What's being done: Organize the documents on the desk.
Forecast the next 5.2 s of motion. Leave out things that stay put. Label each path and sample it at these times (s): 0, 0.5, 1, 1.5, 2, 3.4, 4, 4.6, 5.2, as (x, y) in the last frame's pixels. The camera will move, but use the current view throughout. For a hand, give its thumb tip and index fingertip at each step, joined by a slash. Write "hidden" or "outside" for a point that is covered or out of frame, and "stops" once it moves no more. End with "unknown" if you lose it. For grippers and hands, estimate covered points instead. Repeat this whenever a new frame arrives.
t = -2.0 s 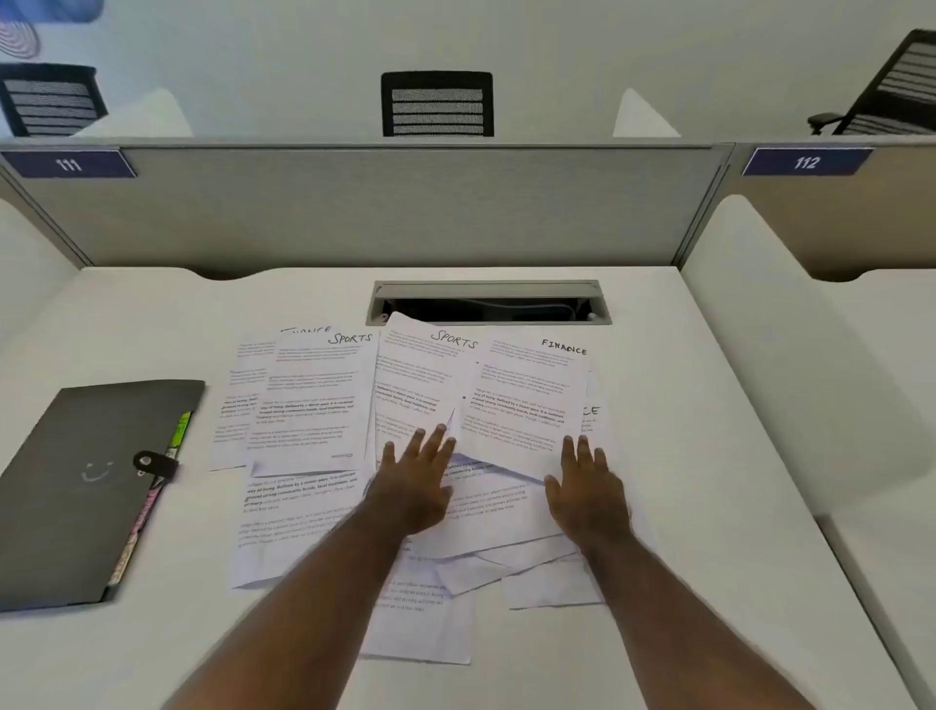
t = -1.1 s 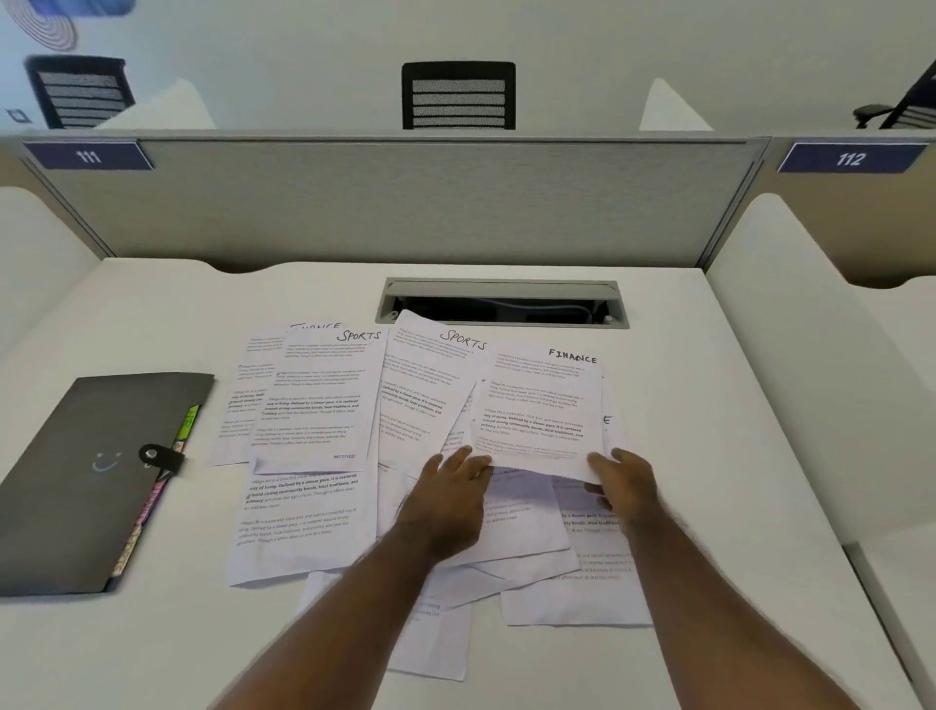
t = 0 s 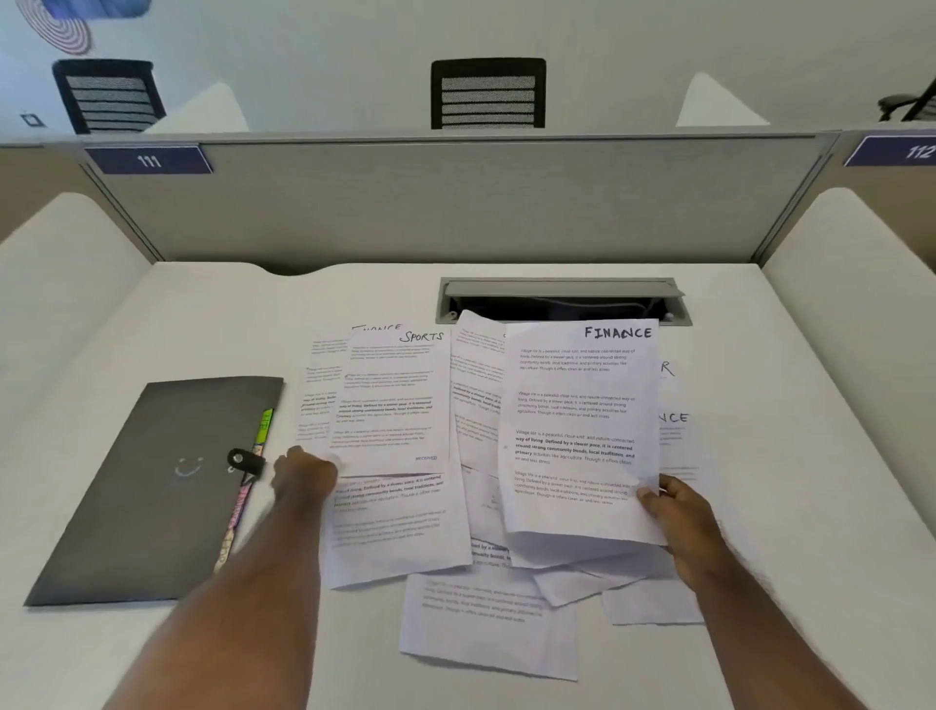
white sheet marked FINANCE: (581, 429) (564, 429) (550, 435) (547, 418) (597, 405) hidden hidden hidden hidden
white sheet marked FINANCE: (322, 395) (318, 384) (318, 378) (289, 274) (507, 378) (485, 396) (489, 393) (499, 398) (478, 383)
white sheet marked FINANCE: (679, 461) (679, 461) (679, 461) (679, 461) (679, 461) (679, 461) (682, 500) (765, 384) (579, 402)
left hand: (329, 464)/(299, 459) (323, 442)/(300, 447) (282, 436)/(280, 432) (238, 347)/(228, 343) (439, 433)/(437, 430) (445, 429)/(443, 414) (449, 423)/(446, 406) (459, 423)/(455, 409) (507, 431)/(504, 420)
right hand: (638, 489)/(635, 481) (621, 494)/(619, 484) (614, 494)/(612, 483) (603, 479)/(601, 468) (592, 463)/(588, 452) (674, 507)/(734, 493) (720, 520)/(734, 517) (846, 416)/(841, 427) (632, 422)/(628, 421)

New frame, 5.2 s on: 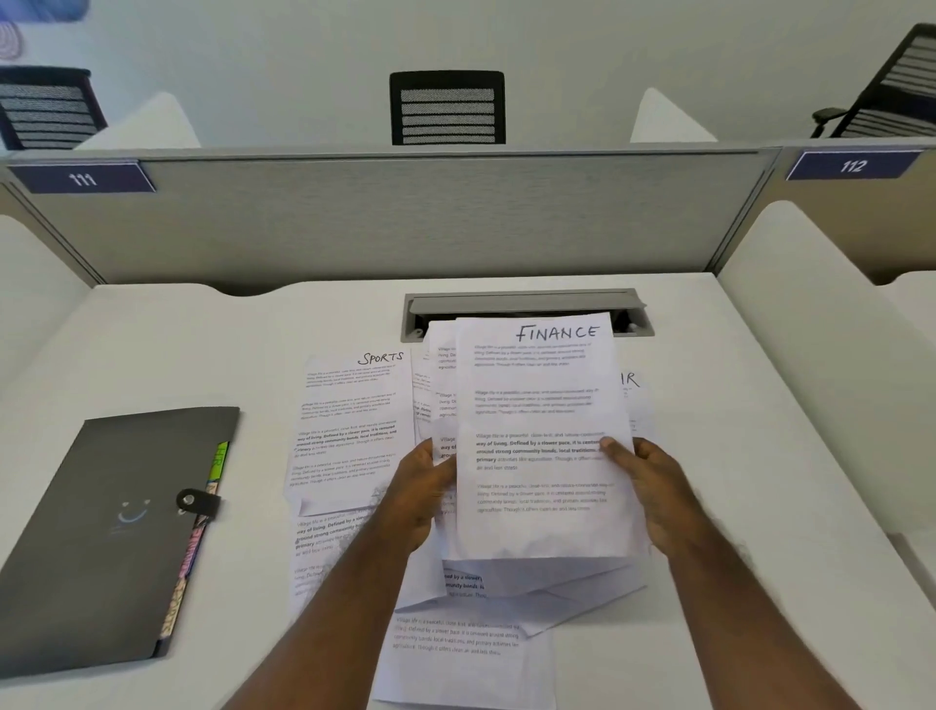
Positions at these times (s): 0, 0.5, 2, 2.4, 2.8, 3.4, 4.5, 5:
white sheet marked FINANCE: (543, 436) (535, 446) (425, 422) (436, 426) (523, 446) (598, 457) (610, 447) (677, 443)
white sheet marked SPORTS: hidden hidden (610, 477) (701, 487) (724, 480) stops
white sheet marked SPORTS: (351, 427) (351, 427) (351, 427) (351, 427) (351, 427) (361, 427) (320, 430) (324, 437)
white sheet marked ADMIN: (578, 423) (578, 423) (578, 423) (578, 423) (578, 423) (578, 423) (578, 423) (530, 492)
left hand: (475, 457)/(473, 444) (462, 448)/(481, 449) (386, 466)/(383, 436) (393, 468)/(389, 440) (465, 479)/(468, 455) (422, 499)/(378, 460) (348, 499)/(345, 454) (520, 607)/(535, 523)
right hand: (600, 441)/(596, 440) (589, 457)/(595, 435) (671, 511)/(681, 509) (760, 537)/(792, 532) (617, 454)/(600, 456) (641, 495)/(638, 478) (652, 490)/(650, 477) (703, 494)/(702, 489)

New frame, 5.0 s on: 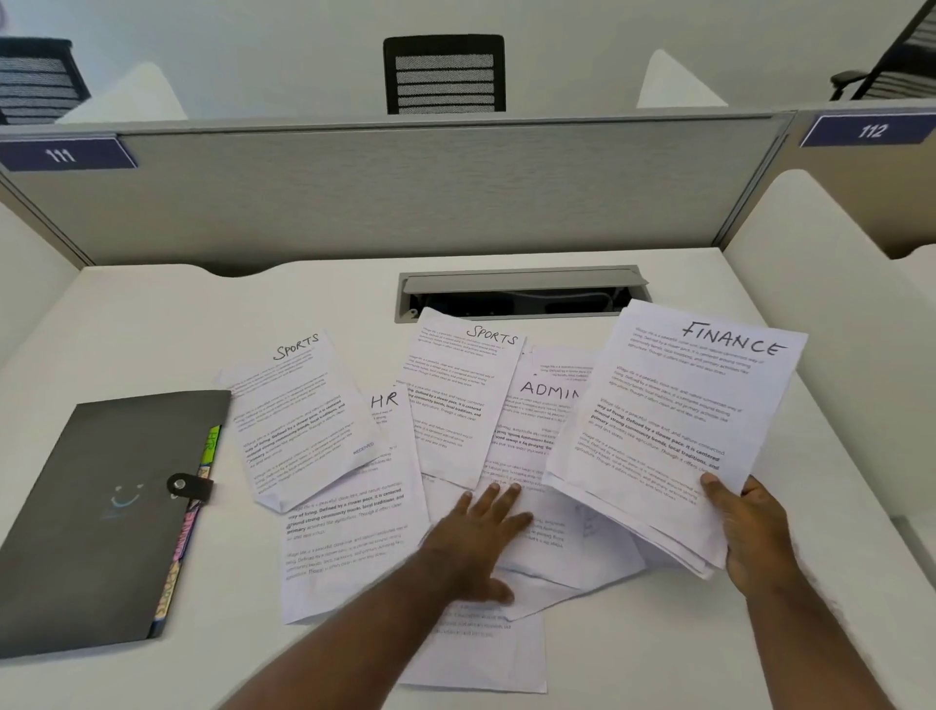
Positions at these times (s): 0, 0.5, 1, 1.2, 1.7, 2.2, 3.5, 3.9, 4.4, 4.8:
white sheet marked FINANCE: (673, 427) (733, 406) (738, 404) (713, 406) (623, 434) (525, 437) (384, 380) (372, 377) (368, 373) (365, 373)
white sheet marked FINANCE: (483, 641) (483, 641) (483, 641) (483, 641) (483, 641) (483, 641) (483, 641) (483, 641) (483, 641) (440, 621)
white sheet marked ADMIN: (524, 476) (538, 465) (452, 308) (413, 322) (362, 421) (329, 439) stops
white sheet marked SPORTS: (548, 590) (548, 590) (548, 590) (548, 590) (548, 590) hidden (603, 472) (657, 463) (660, 453) (660, 453)
left hand: (513, 589)/(529, 506) (495, 477)/(508, 462) (373, 331)/(384, 320) (356, 364)/(373, 323) (380, 493)/(387, 445) (464, 458)/(470, 445) (360, 426)/(351, 399) (350, 427)/(340, 402) (348, 423)/(337, 400) (345, 424)/(331, 398)
right hand: (701, 476)/(701, 472) (738, 466)/(746, 452) (739, 472)/(741, 455) (723, 471)/(724, 462) (660, 481)/(658, 464) (580, 472)/(576, 453) (694, 490)/(698, 488) (755, 506)/(768, 517) (495, 573)/(542, 526) (500, 576)/(539, 511)

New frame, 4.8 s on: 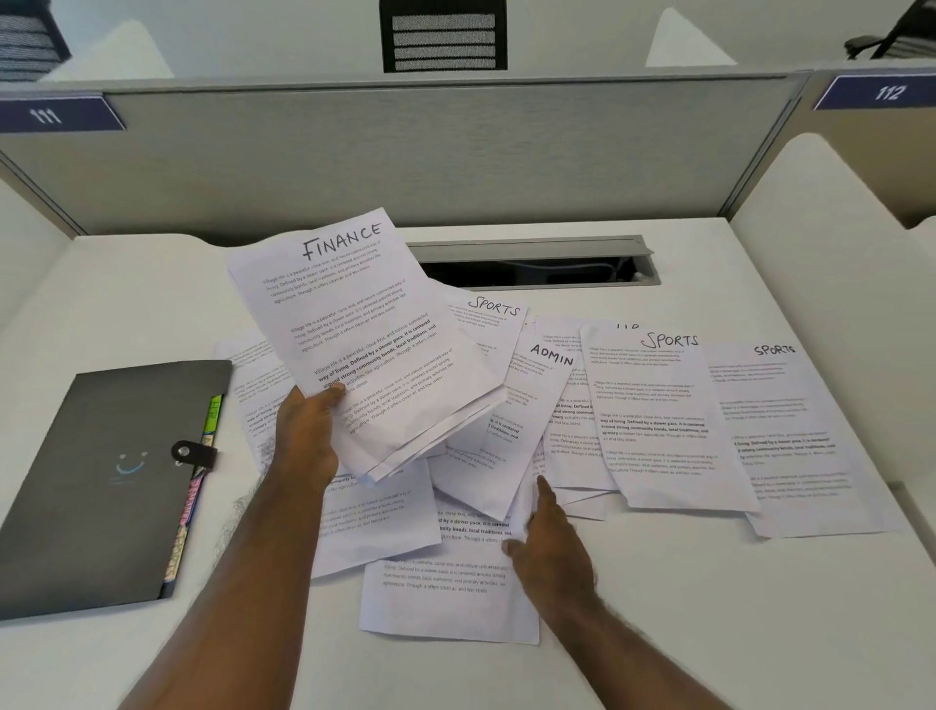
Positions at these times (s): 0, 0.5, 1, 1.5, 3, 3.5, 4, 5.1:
white sheet marked FINANCE: (369, 340) (366, 341) (373, 339) (448, 366) hidden hidden hidden hidden
white sheet marked FINANCE: (456, 564) (576, 473) (671, 455) (702, 329) (462, 344) (528, 375) (516, 383) (497, 358)
left hand: (349, 391)/(334, 365) (346, 391)/(336, 367) (354, 389)/(341, 363) (412, 401)/(414, 380) (442, 386)/(430, 366) (370, 344)/(403, 343) (428, 395)/(421, 368) (415, 332)/(419, 320)
right hand: (504, 539)/(542, 478) (634, 459)/(634, 451) (741, 460)/(740, 456) (746, 374)/(741, 374) (589, 396)/(567, 386) (613, 416)/(606, 390) (585, 420)/(596, 385) (628, 374)/(606, 365)

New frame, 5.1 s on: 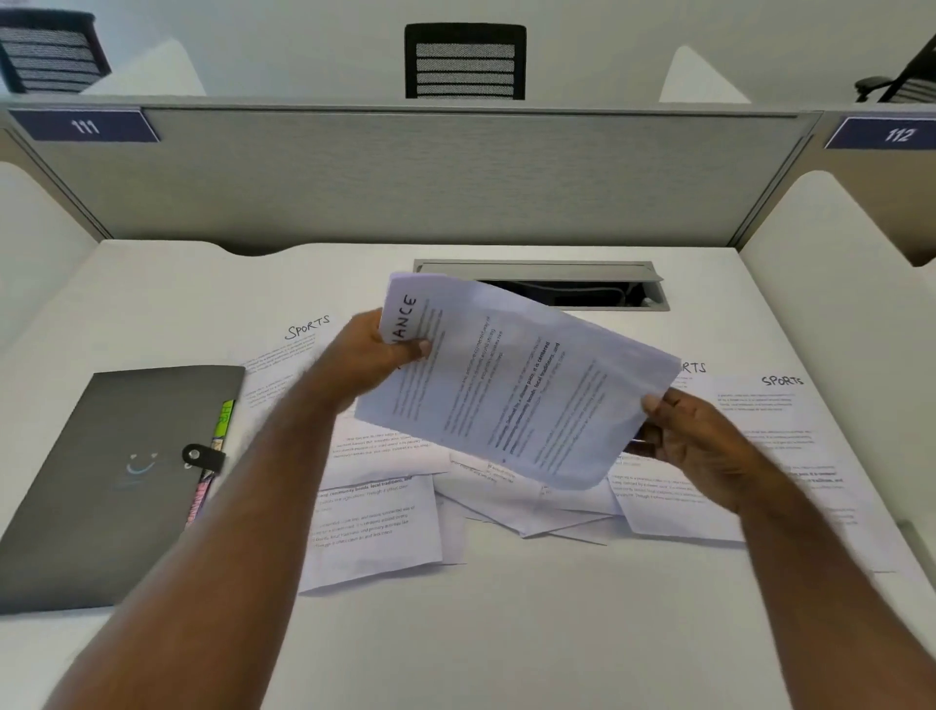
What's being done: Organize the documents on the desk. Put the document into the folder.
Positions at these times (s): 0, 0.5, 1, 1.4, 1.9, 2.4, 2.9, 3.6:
white sheet marked FINANCE: (515, 381) (472, 444) (455, 430) (376, 446) (312, 469) (305, 467) (306, 462) (294, 463)
dark grey folder with smiley: (124, 477) (124, 477) (124, 477) (93, 475) (74, 478) (58, 465) (69, 454) (73, 457)
left hand: (429, 349)/(433, 337) (436, 350)/(439, 329) (177, 421)/(182, 402) (186, 515)/(160, 491) (153, 498)/(171, 464) (162, 480)/(114, 439) (103, 482)/(127, 447) (143, 496)/(122, 431)
right hand: (636, 399)/(615, 389) (528, 464)/(516, 451) (492, 467)/(486, 447) (414, 478)/(411, 459) (357, 497)/(353, 479) (350, 494)/(349, 475) (349, 489)/(348, 471) (335, 486)/(332, 469)

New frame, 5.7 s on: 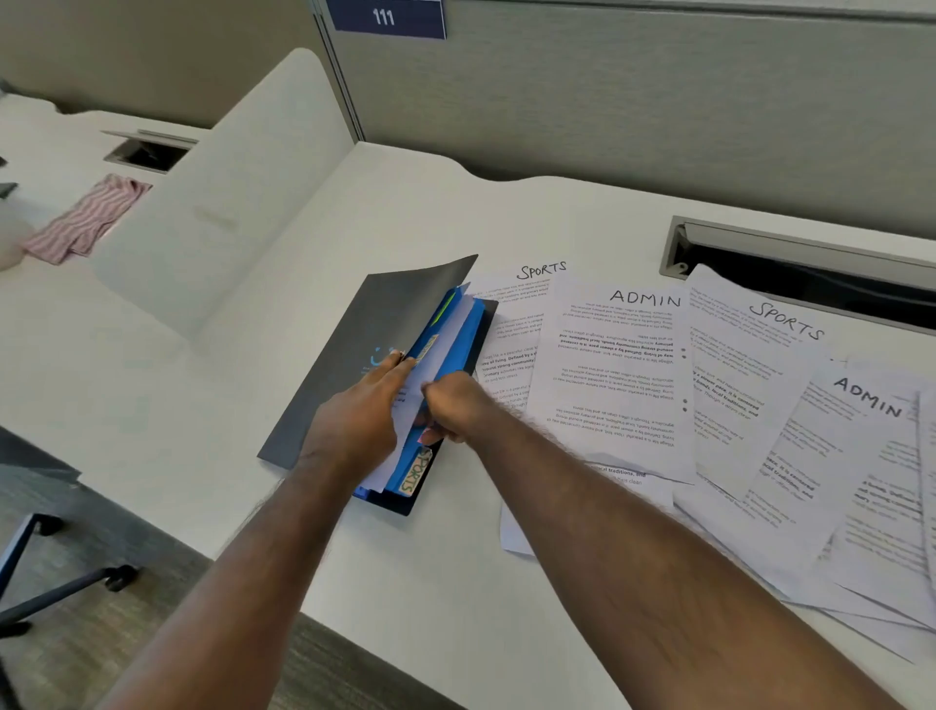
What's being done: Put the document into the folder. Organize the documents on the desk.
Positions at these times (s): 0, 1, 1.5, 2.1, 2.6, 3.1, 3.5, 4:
white sheet marked ADMIN: (614, 375) (614, 375) (602, 372) (633, 377) (712, 423) (734, 405) (670, 369) (662, 365)
white sheet marked ADMIN: (812, 468) (812, 468) (812, 468) (812, 468) (812, 468) (812, 468) (827, 454) (808, 461)
left hand: (389, 408)/(402, 348) (443, 416)/(453, 394) (636, 482)/(637, 416) (646, 465)/(671, 436) (767, 543)/(768, 489) (677, 431)/(678, 412) (637, 402)/(642, 384) (627, 398)/(630, 380)
right hand: (430, 395)/(425, 411) (669, 454)/(647, 438) (775, 516)/(760, 500) (811, 457)/(771, 473) (807, 515)/(787, 490) (885, 479)/(849, 467) (791, 504)/(881, 484) (836, 505)/(883, 480)

